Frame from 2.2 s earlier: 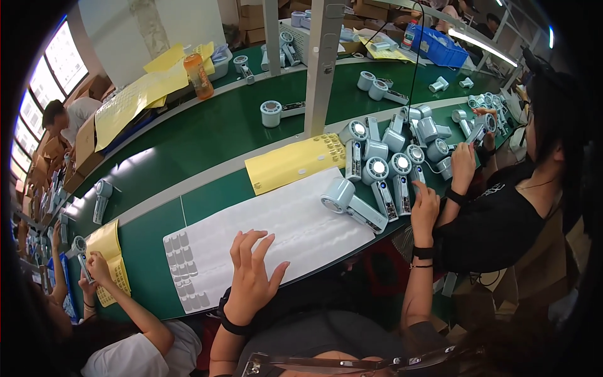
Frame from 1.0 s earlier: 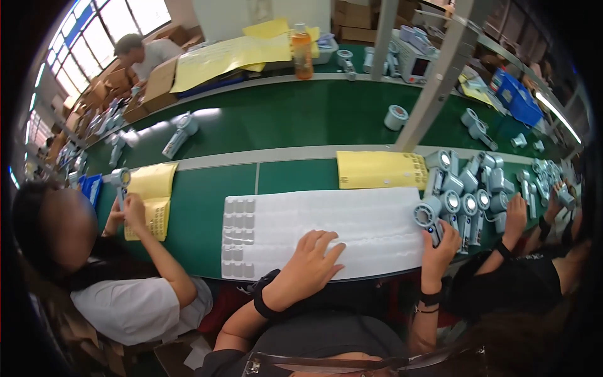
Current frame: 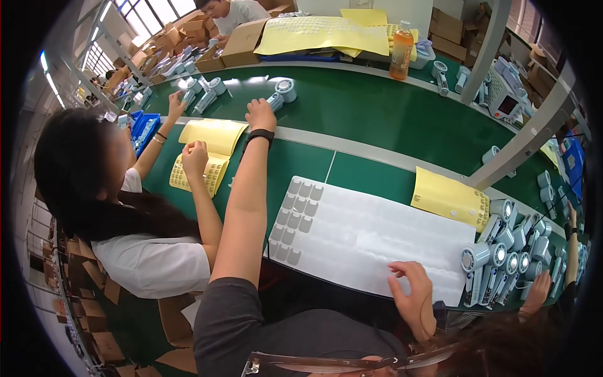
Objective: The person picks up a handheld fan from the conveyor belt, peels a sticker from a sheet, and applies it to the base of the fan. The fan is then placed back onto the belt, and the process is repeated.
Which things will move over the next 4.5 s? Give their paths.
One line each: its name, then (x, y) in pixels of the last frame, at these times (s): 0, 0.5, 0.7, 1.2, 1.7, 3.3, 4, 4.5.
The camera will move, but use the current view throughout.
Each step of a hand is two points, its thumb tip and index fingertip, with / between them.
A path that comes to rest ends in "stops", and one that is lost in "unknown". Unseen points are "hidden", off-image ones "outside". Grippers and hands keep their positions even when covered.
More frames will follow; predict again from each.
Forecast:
light blue handheld fan: (279, 96) (274, 113) (257, 160) (287, 207) (295, 224) hidden (384, 261) (405, 263)
small grey sticker: hidden hidden hidden (317, 186) (319, 182) (373, 265) (370, 268) hidden
left hand: (269, 112)/(261, 107) (284, 98)/(269, 100) (263, 137)/(247, 137) (293, 201)/(277, 169) (296, 229)/(293, 184) unknown
right hand: (396, 276)/(398, 264) (327, 198)/(329, 189) (321, 195)/(324, 188) (322, 187)/(327, 184) (324, 183)/(328, 185) (379, 265)/(409, 243) (377, 262)/(394, 245) (388, 272)/(392, 247)

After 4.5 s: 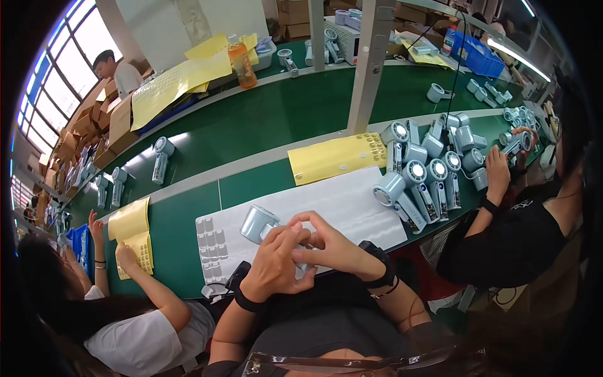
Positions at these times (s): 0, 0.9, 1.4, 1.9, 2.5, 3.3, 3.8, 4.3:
light blue handheld fan: (275, 238) (421, 147) (419, 144) (416, 150) stops
light blue handheld fan: (162, 158) (162, 158) (175, 144) (109, 236) (129, 270) (159, 258) (200, 250) hidden
small grey sticker: hidden hidden hidden hidden (226, 237) (255, 228) (261, 254) (260, 255)
left hand: (312, 268)/(301, 229) (189, 170)/(163, 162) (187, 157)/(175, 159) (143, 218)/(132, 209) (167, 271)/(161, 241) (229, 270)/(206, 232) (269, 274)/(248, 231) unknown
right hand: (295, 252)/(290, 229) (403, 159)/(407, 147) (406, 160)/(408, 150) (365, 169)/(368, 160) (235, 234)/(230, 226) (255, 220)/(257, 215) (265, 250)/(276, 214) (263, 252)/(276, 218)

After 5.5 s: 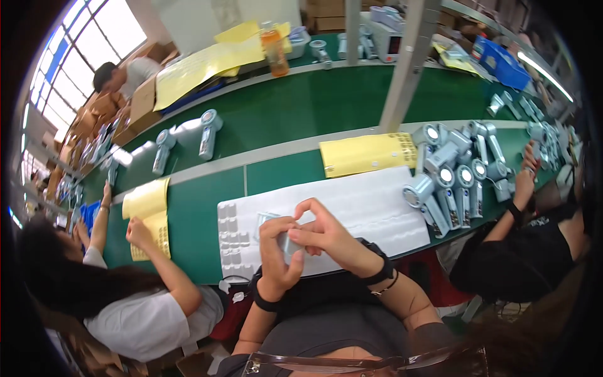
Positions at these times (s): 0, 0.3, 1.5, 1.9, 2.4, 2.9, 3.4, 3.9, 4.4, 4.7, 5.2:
light blue handheld fan: (281, 236) (300, 237) (416, 141) stops
light blue handheld fan: (209, 133) (209, 133) (209, 133) (249, 117) (171, 175) (186, 232) (207, 231) (251, 234) (252, 234) (252, 236) (265, 238)
small grey sticker: hidden hidden hidden hidden hidden hidden (268, 221) (286, 241) (289, 240) (289, 242) (289, 248)
left hand: (301, 250)/(289, 226) (326, 260)/(317, 231) (287, 174)/(299, 149) (252, 139)/(240, 138) (174, 154)/(160, 159) (182, 236)/(170, 217) (208, 239)/(198, 210) (294, 264)/(279, 213) (299, 264)/(282, 215) (300, 265)/(281, 217) (298, 249)/(282, 222)
right hand: (290, 230)/(297, 216) (307, 240)/(303, 225) (406, 167)/(410, 167) (359, 215)/(361, 201) (267, 244)/(261, 233) (257, 239)/(253, 232) (273, 218)/(277, 215) (292, 237)/(298, 203) (293, 239)/(305, 201) (291, 240)/(306, 204) (291, 239)/(296, 215)

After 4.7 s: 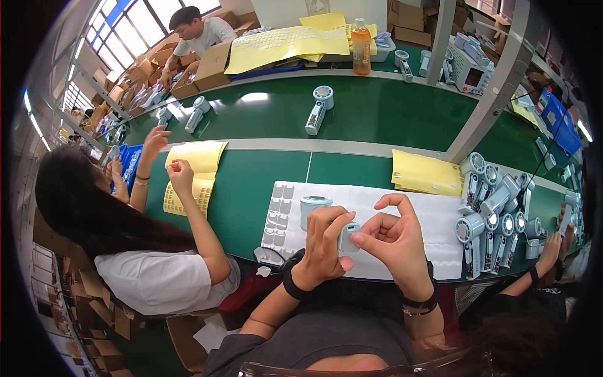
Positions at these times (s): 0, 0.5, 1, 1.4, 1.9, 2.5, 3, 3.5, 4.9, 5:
light blue handheld fan: (332, 223) (333, 228) (346, 227) (413, 236) (527, 223) (533, 236) (519, 240) (525, 243) stops
light blue handheld fan: (319, 109) (319, 109) (319, 109) (319, 109) (319, 109) (319, 109) (319, 109) (404, 110) (316, 329) (309, 323)
left hand: (356, 264)/(349, 212) (353, 248)/(347, 218) (353, 254)/(351, 224) (391, 279)/(402, 245) (393, 262)/(414, 241) (391, 261)/(408, 244) (389, 260)/(407, 243) (408, 133)/(395, 127) (336, 315)/(315, 299) (330, 311)/(309, 294)
right hand: (354, 237)/(376, 206) (349, 235)/(359, 214) (355, 237)/(357, 222) (410, 267)/(410, 242) (512, 252)/(516, 239) (520, 261)/(525, 248) (506, 269)/(511, 252) (490, 273)/(500, 261) unknown

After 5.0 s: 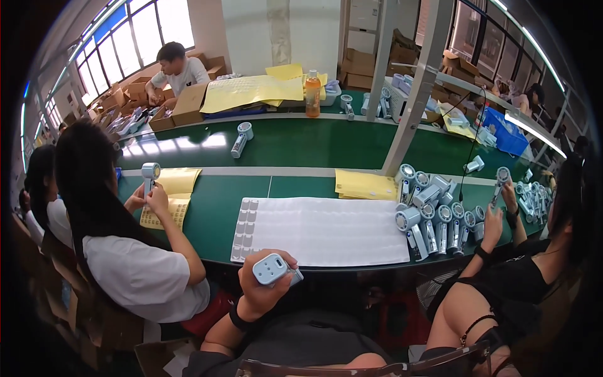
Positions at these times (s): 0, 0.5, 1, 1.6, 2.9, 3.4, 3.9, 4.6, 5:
light blue handheld fan: (276, 271) (243, 249) (209, 215) (220, 198) (284, 192) (284, 192) (284, 195) (300, 145) (300, 134)
small grey sticker: hidden hidden (257, 212) (255, 213) (300, 214) (300, 214) (300, 214) hidden hidden
left hand: (292, 274)/(274, 258) (275, 277)/(269, 252) (226, 255)/(237, 230) (227, 234)/(234, 214) (302, 232)/(299, 203) (300, 231)/(299, 201) (301, 232)/(298, 203) (309, 185)/(321, 175) (333, 163)/(319, 146)
right hand: outside outside (264, 212)/(262, 205) (258, 209)/(260, 208) (305, 211)/(316, 192) (304, 212)/(316, 192) (304, 212)/(318, 193) (336, 177)/(332, 178) (339, 216)/(337, 214)

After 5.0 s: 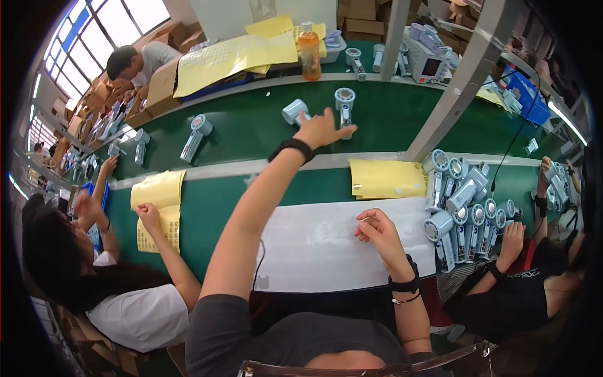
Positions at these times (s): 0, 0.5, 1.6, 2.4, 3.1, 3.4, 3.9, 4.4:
light blue handheld fan: (301, 118) (315, 141) stops
light blue handheld fan: (345, 109) (309, 106) (194, 278) (303, 243) (308, 245) (308, 245) (309, 238) (315, 124)
left hand: (348, 142)/(328, 118) (315, 110)/(303, 92) (187, 277)/(161, 267) (324, 252)/(321, 232) (328, 253)/(327, 236) (327, 254)/(326, 237) (343, 270)/(345, 253) (342, 150)/(343, 147)
right hand: (359, 224)/(356, 220) (297, 267)/(290, 261) (271, 281)/(268, 277) (337, 252)/(349, 229) (332, 254)/(352, 229) (329, 254)/(351, 230) (341, 269)/(339, 237) (342, 236)/(344, 224)

